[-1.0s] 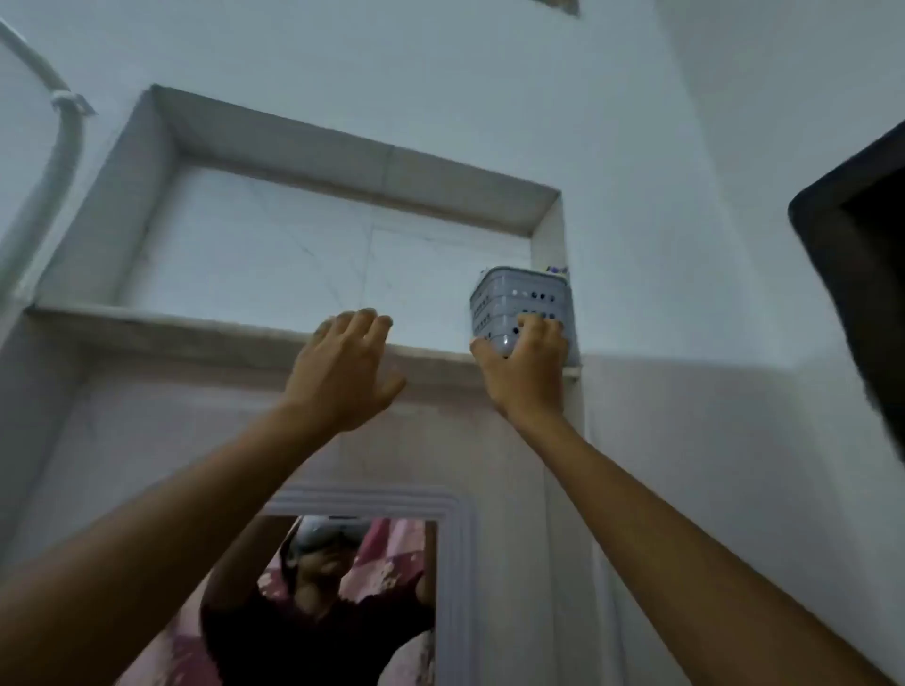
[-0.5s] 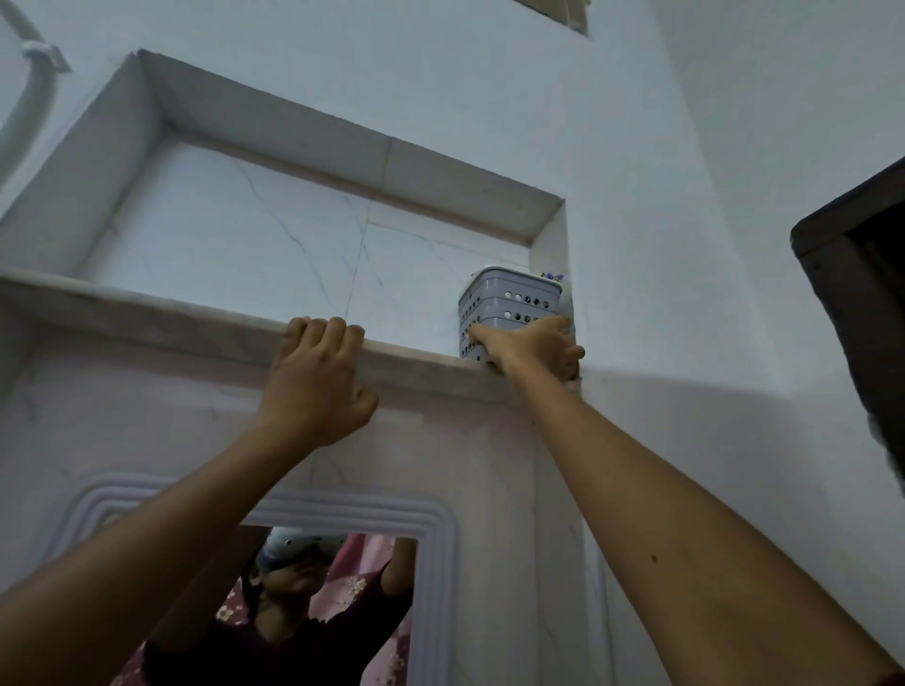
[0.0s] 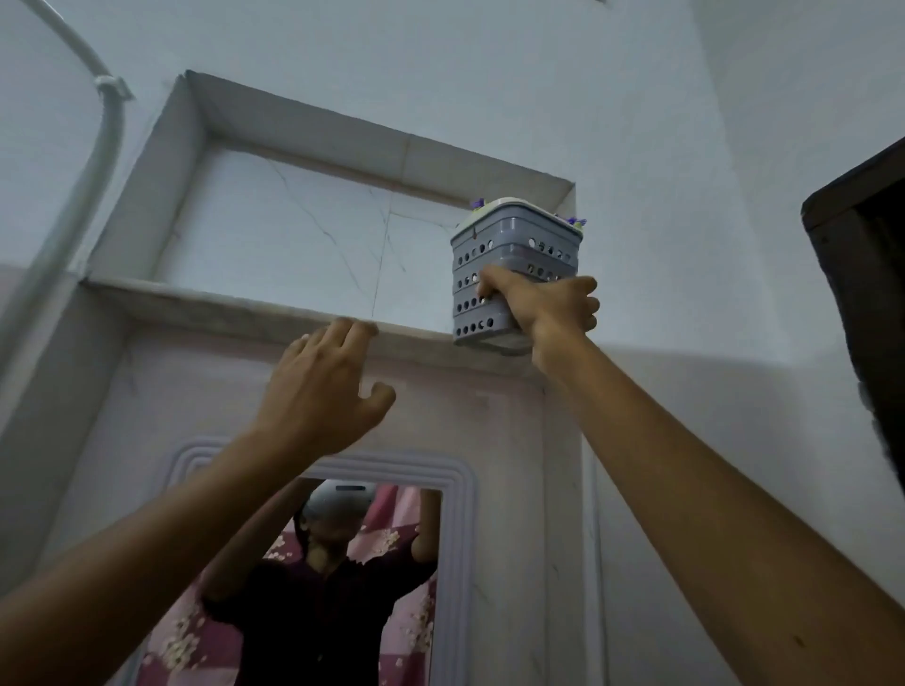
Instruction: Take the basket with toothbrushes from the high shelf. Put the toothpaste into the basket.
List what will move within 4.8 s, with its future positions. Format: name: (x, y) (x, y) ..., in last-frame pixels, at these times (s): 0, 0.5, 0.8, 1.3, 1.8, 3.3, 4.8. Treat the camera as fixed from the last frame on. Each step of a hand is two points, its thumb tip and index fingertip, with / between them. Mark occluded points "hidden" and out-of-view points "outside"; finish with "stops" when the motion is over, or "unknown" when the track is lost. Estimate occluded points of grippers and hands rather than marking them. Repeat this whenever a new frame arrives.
gray perforated toothbrush basket: (512, 277) outside outside outside outside outside outside
left hand: (389, 386)/(373, 334) outside outside unknown
right hand: (477, 281)/(553, 286) outside/(533, 652) outside outside unknown

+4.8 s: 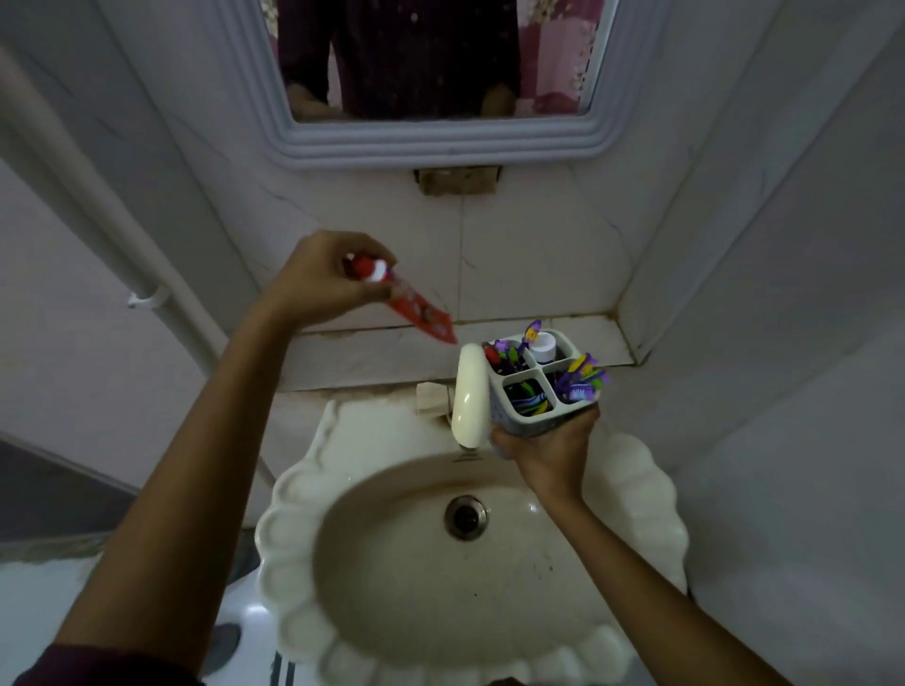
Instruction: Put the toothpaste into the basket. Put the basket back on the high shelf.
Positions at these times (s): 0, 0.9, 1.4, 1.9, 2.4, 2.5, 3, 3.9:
gray perforated toothbrush basket: (539, 388) (533, 392) (533, 377) (596, 189) hidden hidden hidden hidden
pink tube with white cap: (543, 351) (534, 337) (529, 330) (616, 38) hidden hidden hidden hidden
red toothpaste tube with red cap: (407, 301) (532, 382) (520, 369) (595, 109) hidden hidden hidden hidden
left hand: (393, 283)/(396, 258) (544, 376)/(550, 351) (528, 304)/(505, 281) (450, 92)/(424, 75) unknown
right hand: (488, 433)/(564, 392) (490, 430)/(561, 383) (491, 406)/(572, 362) (539, 226)/(686, 129) unknown

